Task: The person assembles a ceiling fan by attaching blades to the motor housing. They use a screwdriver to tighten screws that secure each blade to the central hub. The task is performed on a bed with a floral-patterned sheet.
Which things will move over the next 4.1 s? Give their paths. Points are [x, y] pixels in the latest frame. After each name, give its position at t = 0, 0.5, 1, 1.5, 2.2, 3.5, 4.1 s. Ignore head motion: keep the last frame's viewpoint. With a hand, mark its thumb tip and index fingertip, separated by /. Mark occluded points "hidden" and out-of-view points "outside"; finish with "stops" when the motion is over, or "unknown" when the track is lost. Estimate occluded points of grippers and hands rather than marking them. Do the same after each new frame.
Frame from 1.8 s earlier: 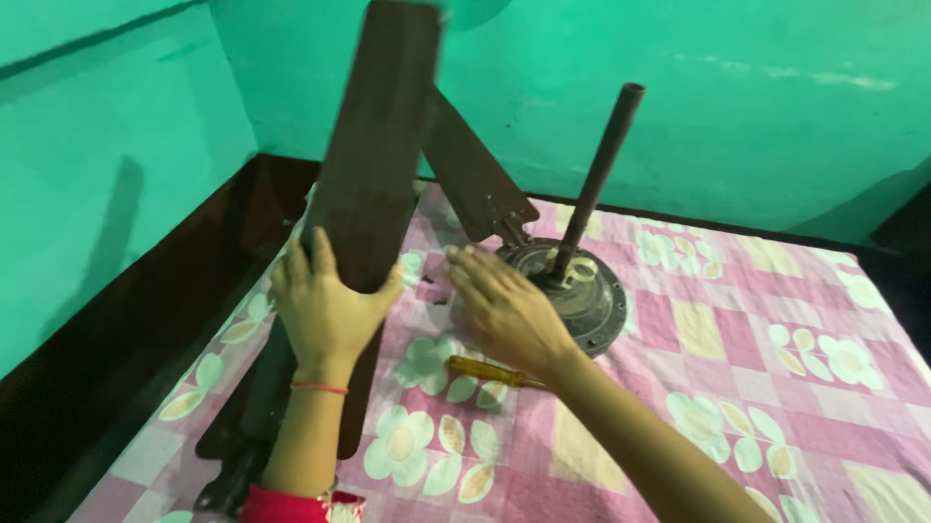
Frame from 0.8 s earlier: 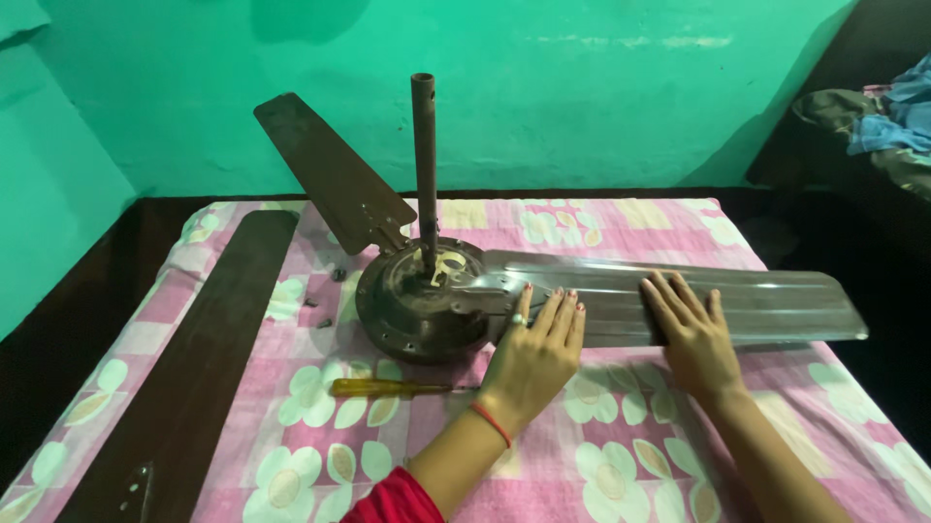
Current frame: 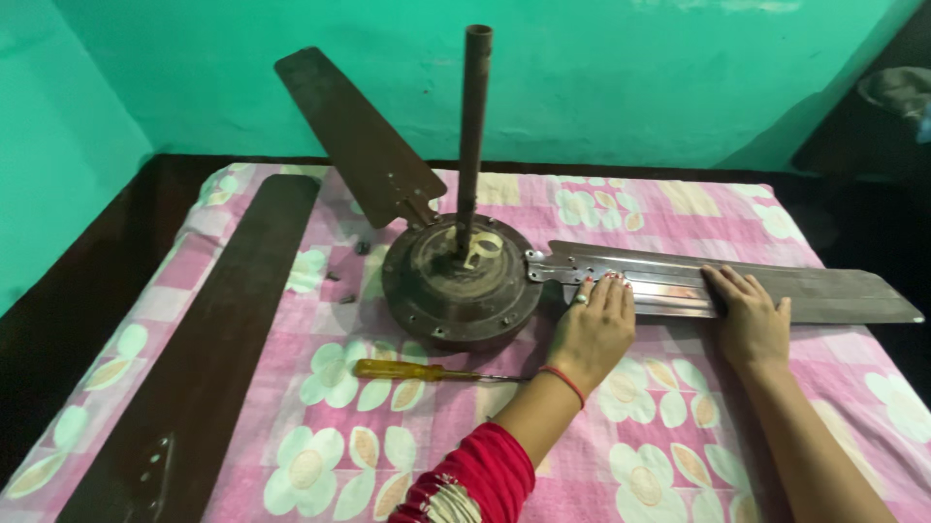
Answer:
yellow-handled screwdriver: [433, 373] [433, 373] [433, 373] [437, 372] [427, 333] [508, 171] [550, 159]
left hand: [620, 313]/[623, 283] [367, 292]/[373, 299] [372, 329]/[379, 328] [428, 389]/[403, 372] [404, 340]/[392, 274] [529, 177]/[485, 101] [567, 164]/[552, 96]
right hand: [717, 309]/[707, 265] [527, 319]/[511, 282] [358, 294]/[345, 291] [348, 291]/[342, 279] [566, 261]/[564, 238] [530, 258]/[528, 251] [528, 262]/[527, 260]

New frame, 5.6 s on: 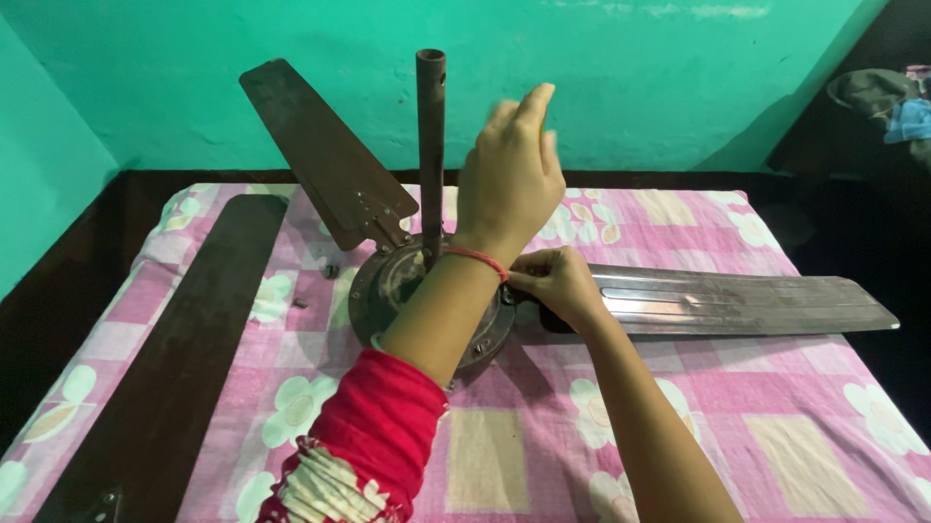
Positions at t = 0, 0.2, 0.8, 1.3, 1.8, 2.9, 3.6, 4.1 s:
left hand: [549, 130]/[545, 79] [553, 131]/[548, 71] [556, 134]/[556, 77] [563, 140]/[550, 95] [558, 126]/[554, 70] [553, 138]/[549, 103] [556, 145]/[568, 78] [558, 151]/[549, 118]

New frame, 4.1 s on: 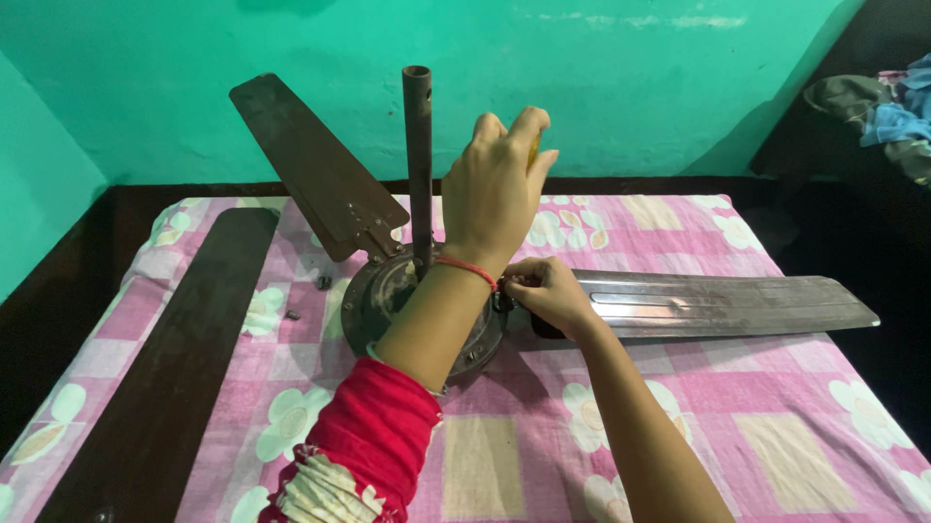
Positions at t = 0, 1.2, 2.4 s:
brown metal fan blade: [700, 305] [738, 281] [728, 279]
left hand: [545, 162]/[535, 130] [530, 151]/[537, 95] [549, 158]/[539, 129]
right hand: [507, 285]/[498, 277] [647, 292]/[661, 284] [648, 288]/[660, 282]

